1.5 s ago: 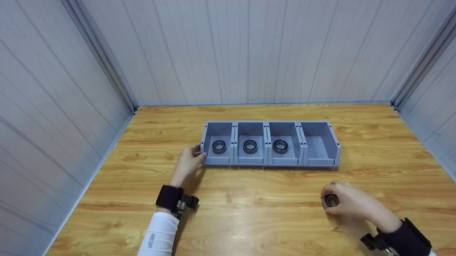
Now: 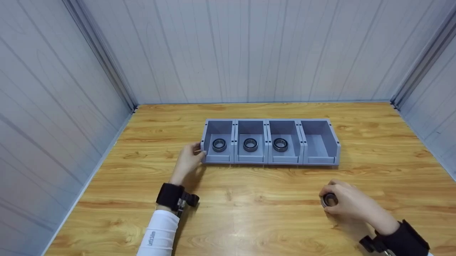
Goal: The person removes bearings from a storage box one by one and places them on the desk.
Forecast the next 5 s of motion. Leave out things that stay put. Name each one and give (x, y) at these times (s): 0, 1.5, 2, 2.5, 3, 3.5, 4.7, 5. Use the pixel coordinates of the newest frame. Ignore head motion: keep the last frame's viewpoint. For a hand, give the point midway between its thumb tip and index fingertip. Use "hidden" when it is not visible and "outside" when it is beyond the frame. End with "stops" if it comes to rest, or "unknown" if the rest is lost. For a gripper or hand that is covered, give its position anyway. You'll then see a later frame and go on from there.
right hand: (318, 204) (321, 198) (321, 186) (317, 171) (312, 161) (307, 152) (291, 138) (287, 136)

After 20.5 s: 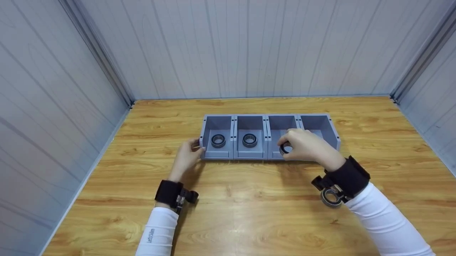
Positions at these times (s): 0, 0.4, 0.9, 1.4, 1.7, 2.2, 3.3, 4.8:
black and silver ball bearing: (286, 148) (287, 151) (288, 155) (288, 160) (288, 165) (288, 171) (290, 182) (287, 195)
right hand: (279, 149) (280, 153) (280, 157) (280, 163) (280, 168) (280, 174) (283, 184) (280, 199)

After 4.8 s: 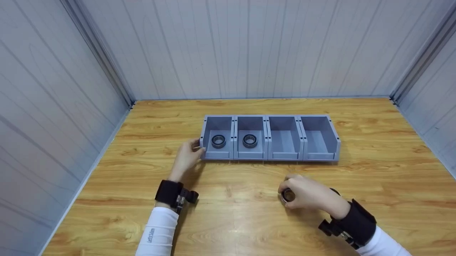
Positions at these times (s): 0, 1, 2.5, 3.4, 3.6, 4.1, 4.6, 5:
right hand: (279, 199) (279, 201) (279, 201) (279, 200) (279, 197) (284, 186) (293, 176) (299, 171)

